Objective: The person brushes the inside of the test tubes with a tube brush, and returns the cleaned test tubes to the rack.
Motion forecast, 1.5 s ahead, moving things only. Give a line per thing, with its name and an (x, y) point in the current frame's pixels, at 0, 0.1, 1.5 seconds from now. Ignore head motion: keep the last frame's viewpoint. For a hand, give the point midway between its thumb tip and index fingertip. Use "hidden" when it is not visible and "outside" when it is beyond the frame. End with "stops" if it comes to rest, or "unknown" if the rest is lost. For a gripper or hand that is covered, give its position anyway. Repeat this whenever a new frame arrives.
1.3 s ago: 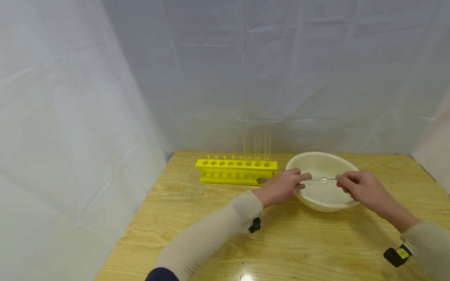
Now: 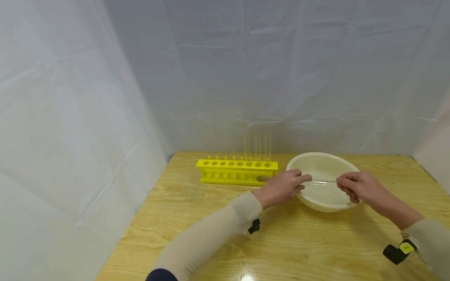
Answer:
right hand: (328, 183) (328, 184) (340, 188)

